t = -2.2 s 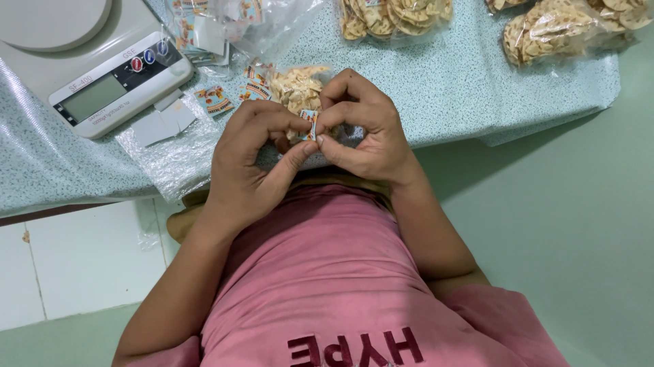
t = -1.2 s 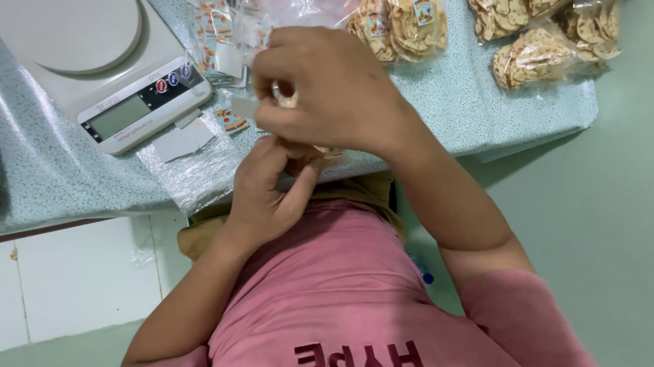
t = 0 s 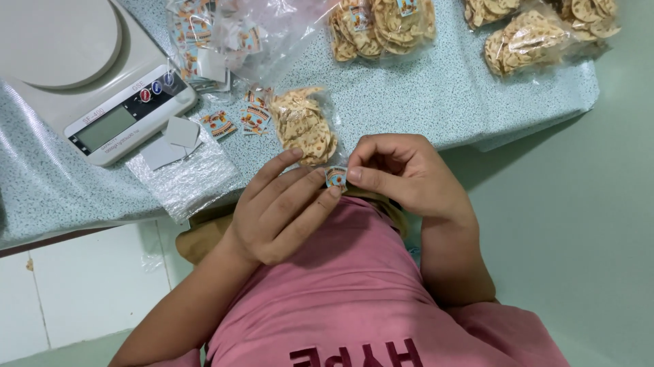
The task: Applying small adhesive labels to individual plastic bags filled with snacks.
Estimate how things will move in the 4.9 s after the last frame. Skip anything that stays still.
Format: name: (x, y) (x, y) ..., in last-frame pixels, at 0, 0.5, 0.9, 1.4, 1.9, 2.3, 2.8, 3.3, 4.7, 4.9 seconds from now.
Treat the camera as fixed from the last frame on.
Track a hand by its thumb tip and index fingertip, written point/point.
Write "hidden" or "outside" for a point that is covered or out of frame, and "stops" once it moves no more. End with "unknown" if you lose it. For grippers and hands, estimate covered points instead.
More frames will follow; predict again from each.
small blue and orange sticker label: (336, 179) (325, 161) (311, 132) (305, 126) (306, 123) (310, 116) (315, 121) (326, 126) hidden hidden
clear bag of chips: (306, 126) (306, 126) (306, 126) (306, 126) (300, 119) (305, 112) (310, 116) (319, 118) (404, 118) (422, 110)
left hand: (323, 202)/(334, 193) (307, 179)/(315, 174) (292, 148)/(307, 145) (284, 140)/(300, 137) (302, 142)/(296, 137) (299, 142)/(301, 138) (306, 144)/(305, 145) (312, 148)/(304, 140) (367, 120)/(394, 97) (398, 126)/(420, 74)
right hand: (349, 173)/(352, 180) (340, 148)/(341, 156) (322, 133)/(326, 143) (317, 128)/(323, 139) (298, 123)/(333, 102) (293, 121)/(325, 84) (321, 91)/(341, 69) (316, 132)/(337, 99) (403, 129)/(408, 71) (419, 116)/(427, 70)

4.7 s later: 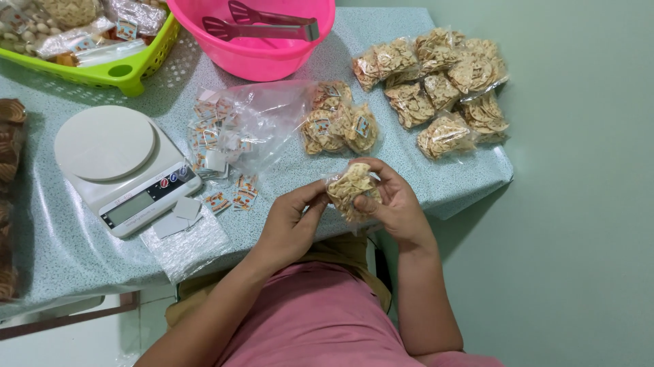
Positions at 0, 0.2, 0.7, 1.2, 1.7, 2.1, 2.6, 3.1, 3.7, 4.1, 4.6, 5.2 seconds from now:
clear bag of chips: (354, 191) (365, 184) (409, 156) (398, 129) (363, 117) stops
clear bag of chips with label: (360, 128) (360, 128) (363, 129) (329, 97) (331, 120) stops
clear bag of chips: (446, 137) (446, 137) (446, 137) (446, 137) (446, 137) (446, 137) (447, 136) (441, 138) (342, 164) (306, 176) (305, 178) (311, 173)
left hand: (326, 193)/(344, 176) (349, 196)/(360, 161) (369, 150)/(343, 113) (338, 109)/(313, 67) (332, 115)/(312, 92) (344, 126)/(332, 102) (323, 209)/(321, 214) (253, 232)/(255, 237) (311, 222)/(276, 170) (302, 185)/(288, 162) (305, 192)/(288, 165) (312, 194)/(291, 157)
right hand: (355, 199)/(356, 160) (366, 189)/(368, 158) (416, 155)/(421, 142) (399, 125)/(409, 114) (360, 101)/(370, 99) (398, 100)/(394, 95) (433, 137)/(464, 123) (423, 148)/(448, 139) (330, 181)/(355, 136) (306, 198)/(315, 144) (313, 182)/(315, 148) (317, 179)/(321, 146)

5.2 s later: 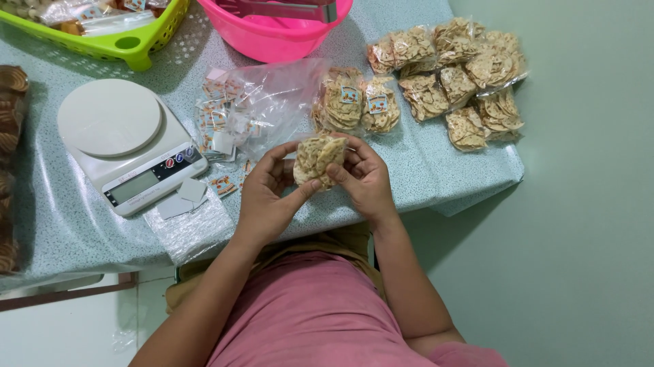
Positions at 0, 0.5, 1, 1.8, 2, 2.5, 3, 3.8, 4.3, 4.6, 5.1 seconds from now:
clear bag of chips: (320, 161) (312, 161) (312, 161) (311, 163) (311, 163) (309, 164) (309, 164) (309, 162) (311, 160) (311, 159) (332, 167)
left hand: (322, 183)/(302, 144) (313, 174)/(295, 148) (314, 174)/(295, 150) (315, 175)/(296, 153) (314, 176)/(297, 153) (314, 176)/(296, 153) (314, 176)/(297, 153) (313, 170)/(302, 144) (319, 174)/(302, 143) (314, 174)/(299, 144) (311, 171)/(300, 146)
right hand: (328, 167)/(334, 134) (322, 177)/(327, 148) (319, 176)/(324, 149) (317, 178)/(322, 150) (317, 178)/(322, 149) (317, 178)/(320, 149) (318, 176)/(321, 149) (319, 174)/(322, 148) (322, 174)/(327, 144) (321, 176)/(329, 143) (341, 180)/(353, 152)

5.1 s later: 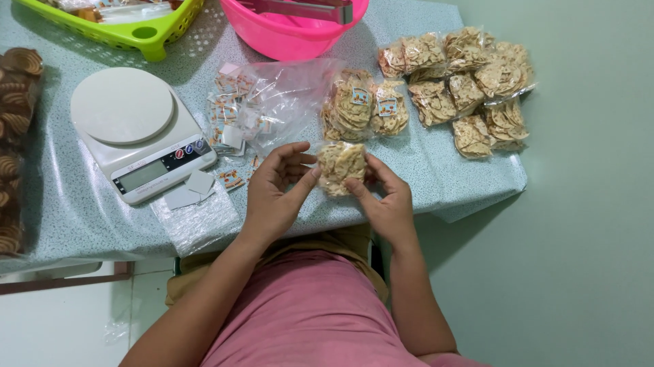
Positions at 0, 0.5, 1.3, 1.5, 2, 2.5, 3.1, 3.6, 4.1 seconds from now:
clear bag of chips: (341, 167) (382, 160) (307, 160) stops
small blue and orange sticker label: (231, 179) (231, 179) (231, 179) (239, 180) (259, 181) (283, 183) (292, 185) (277, 177) (291, 187)
left hand: (319, 170)/(309, 145) (315, 174)/(313, 161) (314, 201)/(319, 207) (248, 172)/(253, 171) (233, 172)/(245, 165) (275, 180)/(283, 176) (288, 179)/(287, 168) (272, 171)/(270, 161) (287, 183)/(286, 171)
right hand: (347, 181)/(361, 153) (388, 169)/(401, 155) (340, 168)/(347, 149) (355, 170)/(352, 155) (351, 173)/(348, 163) (281, 210)/(283, 178) (294, 202)/(305, 156) (286, 188)/(279, 182) (295, 195)/(292, 191)

